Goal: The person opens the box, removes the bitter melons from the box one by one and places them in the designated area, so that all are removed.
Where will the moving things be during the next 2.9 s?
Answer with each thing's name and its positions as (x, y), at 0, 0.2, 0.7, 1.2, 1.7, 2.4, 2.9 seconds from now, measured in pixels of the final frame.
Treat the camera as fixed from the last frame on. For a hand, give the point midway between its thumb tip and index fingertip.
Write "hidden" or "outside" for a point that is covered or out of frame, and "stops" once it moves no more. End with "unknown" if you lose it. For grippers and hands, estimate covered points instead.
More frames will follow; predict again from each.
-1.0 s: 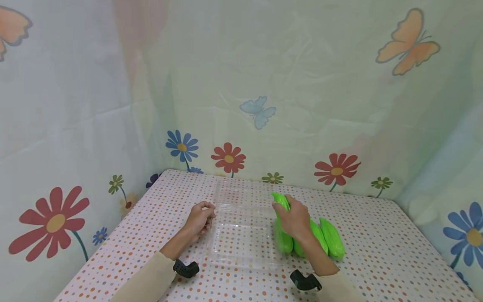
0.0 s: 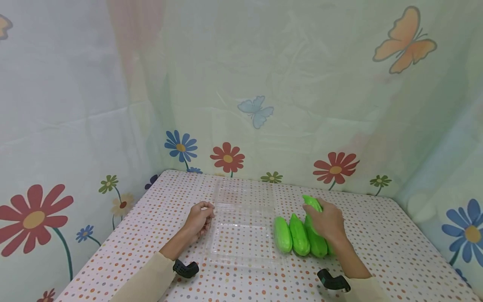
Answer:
green bitter melon: (315, 211) (319, 211) (333, 214) (342, 221) (344, 229) (346, 237) (346, 238)
right hand: (323, 201) (328, 201) (343, 200) (354, 206) (355, 214) (352, 221) (351, 222)

